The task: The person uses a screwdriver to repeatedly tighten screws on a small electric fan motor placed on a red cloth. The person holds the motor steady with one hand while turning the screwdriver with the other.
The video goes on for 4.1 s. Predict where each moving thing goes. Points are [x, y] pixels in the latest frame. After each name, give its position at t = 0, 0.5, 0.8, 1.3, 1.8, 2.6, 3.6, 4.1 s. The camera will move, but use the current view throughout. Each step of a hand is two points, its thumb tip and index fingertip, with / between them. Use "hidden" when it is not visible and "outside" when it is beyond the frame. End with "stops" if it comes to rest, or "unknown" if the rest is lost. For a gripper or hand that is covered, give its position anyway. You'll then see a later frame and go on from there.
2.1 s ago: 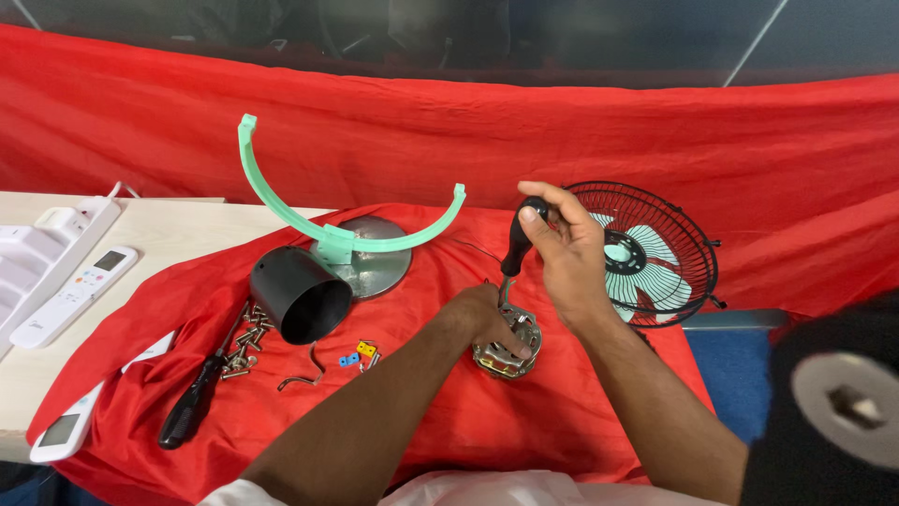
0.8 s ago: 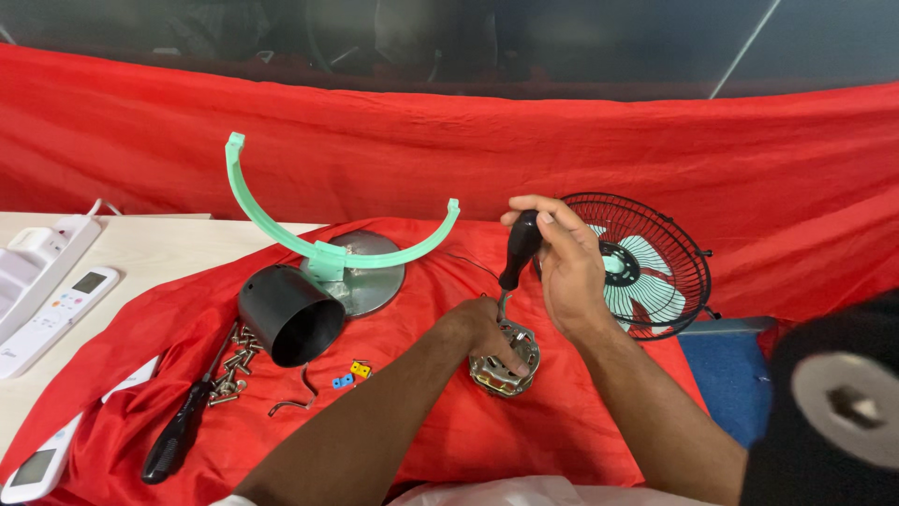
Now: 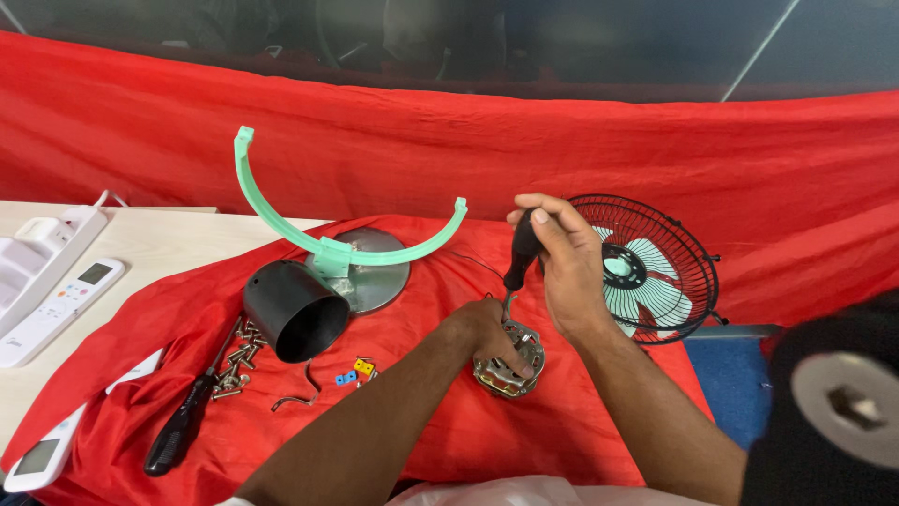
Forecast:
left hand: [523, 378]/[503, 331] [524, 378]/[503, 331] [523, 376]/[503, 337] [526, 376]/[505, 344] [525, 379]/[504, 348] [526, 378]/[501, 350] [530, 381]/[498, 319] [531, 380]/[500, 319]
right hand: [539, 216]/[522, 204] [550, 223]/[524, 209] [527, 234]/[519, 218] [552, 227]/[526, 216] [546, 226]/[522, 215] [546, 229]/[519, 223] [546, 215]/[521, 214] [549, 218]/[525, 210]

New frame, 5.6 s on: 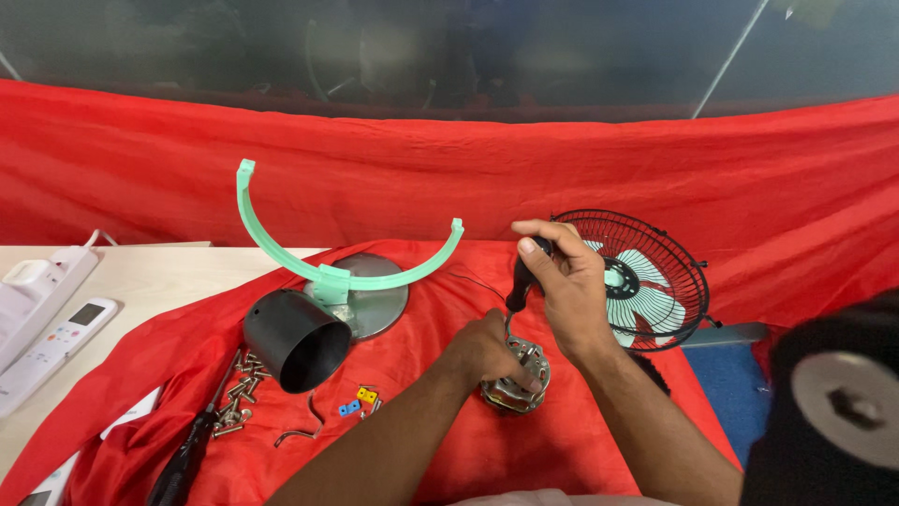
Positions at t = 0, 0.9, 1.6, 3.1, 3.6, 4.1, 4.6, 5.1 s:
left hand: [535, 393]/[498, 329] [538, 392]/[500, 333] [537, 394]/[498, 342] [531, 394]/[493, 342] [533, 393]/[494, 341] [530, 392]/[497, 341] [532, 391]/[492, 342] [535, 382]/[475, 319]
right hand: [524, 246]/[517, 229] [551, 242]/[522, 243] [523, 248]/[517, 246] [537, 245]/[513, 237] [535, 249]/[518, 240] [535, 252]/[527, 252] [560, 244]/[530, 238] [571, 245]/[551, 234]

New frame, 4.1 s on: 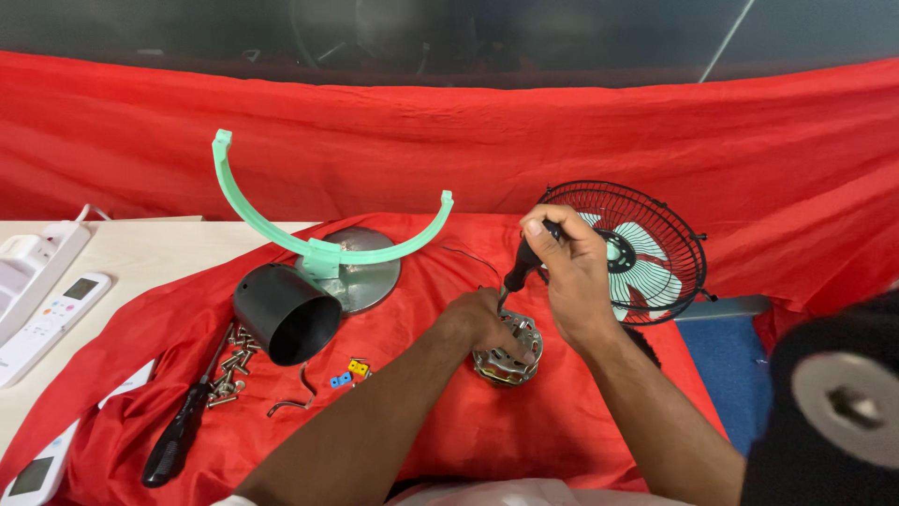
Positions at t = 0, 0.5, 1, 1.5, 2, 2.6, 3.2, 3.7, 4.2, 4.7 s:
black-handled screwdriver: [523, 264] [523, 261] [528, 257] [541, 250] [543, 248] [552, 241] [552, 246] [549, 253] [530, 264] [527, 273]
left hand: [527, 364]/[494, 315] [529, 363]/[489, 316] [532, 354]/[473, 293] [528, 351]/[468, 291] [521, 346]/[492, 318] [488, 317]/[494, 319] [497, 320]/[498, 318] [476, 317]/[475, 318] [441, 345]/[442, 343] [413, 349]/[419, 341]
right hand: [530, 222]/[523, 223] [556, 213]/[526, 208] [568, 215]/[547, 203] [604, 195]/[579, 185] [607, 192]/[582, 182] [614, 188]/[589, 180] [613, 190]/[586, 183] [610, 197]/[583, 190] [587, 209]/[562, 201] [586, 218]/[558, 210]

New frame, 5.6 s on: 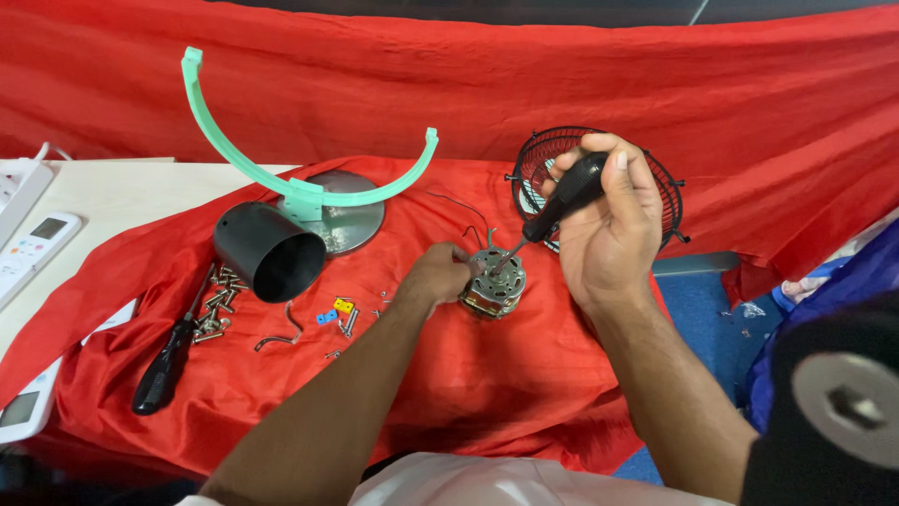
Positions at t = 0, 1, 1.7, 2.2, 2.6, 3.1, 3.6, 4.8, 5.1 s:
black-handled screwdriver: [553, 211] [567, 174] [532, 195] [517, 203] [504, 215] [509, 219] [513, 220] [507, 220] [505, 217]
round metal fan motor: [493, 282] [512, 291] [495, 294] [500, 292] [504, 296] stops
left hand: [484, 262]/[470, 268] [500, 261]/[500, 274] [494, 268]/[473, 284] [505, 268]/[477, 278] [507, 270]/[485, 282] [518, 272]/[487, 290] [518, 280]/[489, 296] [515, 278]/[482, 292] [513, 275]/[480, 287]
right hand: [624, 154]/[594, 143] [657, 108]/[620, 96] [594, 136]/[563, 127] [569, 150]/[541, 145] [542, 168]/[510, 163] [542, 178]/[519, 184] [539, 157]/[524, 188] [544, 155]/[515, 187] [500, 180]/[500, 174]

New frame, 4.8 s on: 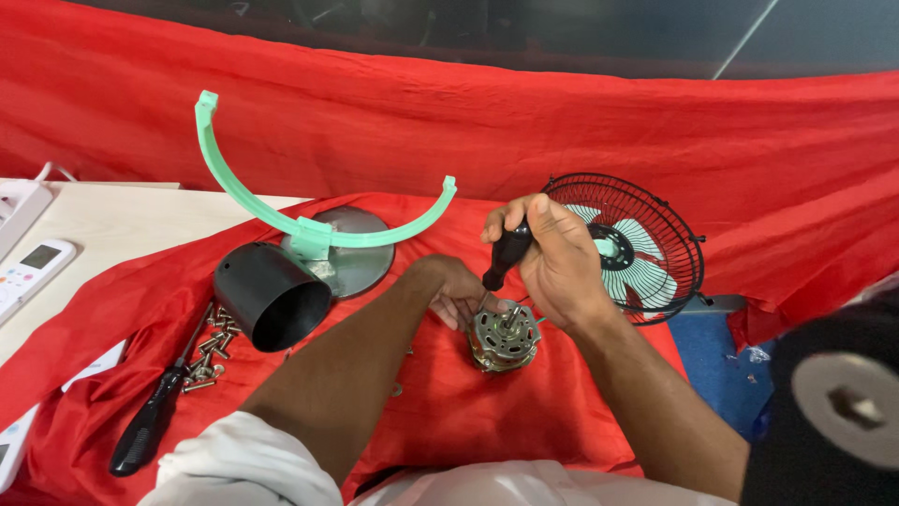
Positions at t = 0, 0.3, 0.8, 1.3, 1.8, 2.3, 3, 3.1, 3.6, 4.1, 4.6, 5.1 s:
black-handled screwdriver: [503, 260] [501, 255] [488, 263] [489, 262] [494, 255] [491, 259] [484, 257] stops
round metal fan motor: [503, 337] [500, 332] [502, 332] [502, 332] [498, 330] stops
left hand: [508, 308]/[475, 319] [506, 305]/[472, 315] [504, 313]/[478, 313] [505, 313]/[477, 311] [502, 312]/[475, 318] [500, 311]/[477, 317] [495, 308]/[474, 308] [495, 309]/[474, 309] [495, 306]/[477, 308] [499, 304]/[480, 309] [463, 281]/[467, 287] [488, 320]/[479, 312]
right hand: [541, 197]/[512, 227] [496, 218]/[496, 211] [474, 254]/[470, 217] [481, 234]/[483, 213] [528, 219]/[503, 203] [502, 229]/[496, 202] [484, 226]/[478, 211] [488, 226]/[478, 205] [497, 222]/[495, 197] [520, 211]/[501, 191] [500, 223]/[494, 197] [499, 213]/[484, 194]

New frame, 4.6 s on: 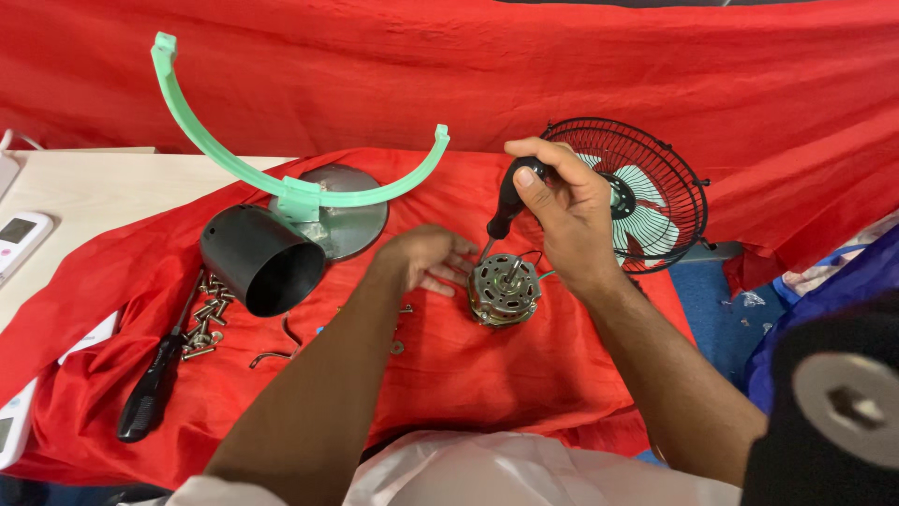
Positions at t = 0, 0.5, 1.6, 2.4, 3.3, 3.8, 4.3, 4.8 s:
left hand: [472, 245]/[475, 252] [499, 284]/[489, 277] [501, 286]/[482, 274] stops
right hand: [518, 177]/[512, 148] [518, 164]/[501, 144] [533, 154]/[516, 134] [516, 161]/[510, 151] [514, 165]/[507, 136] [510, 163]/[508, 135] [527, 153]/[503, 131] [510, 159]/[506, 129]

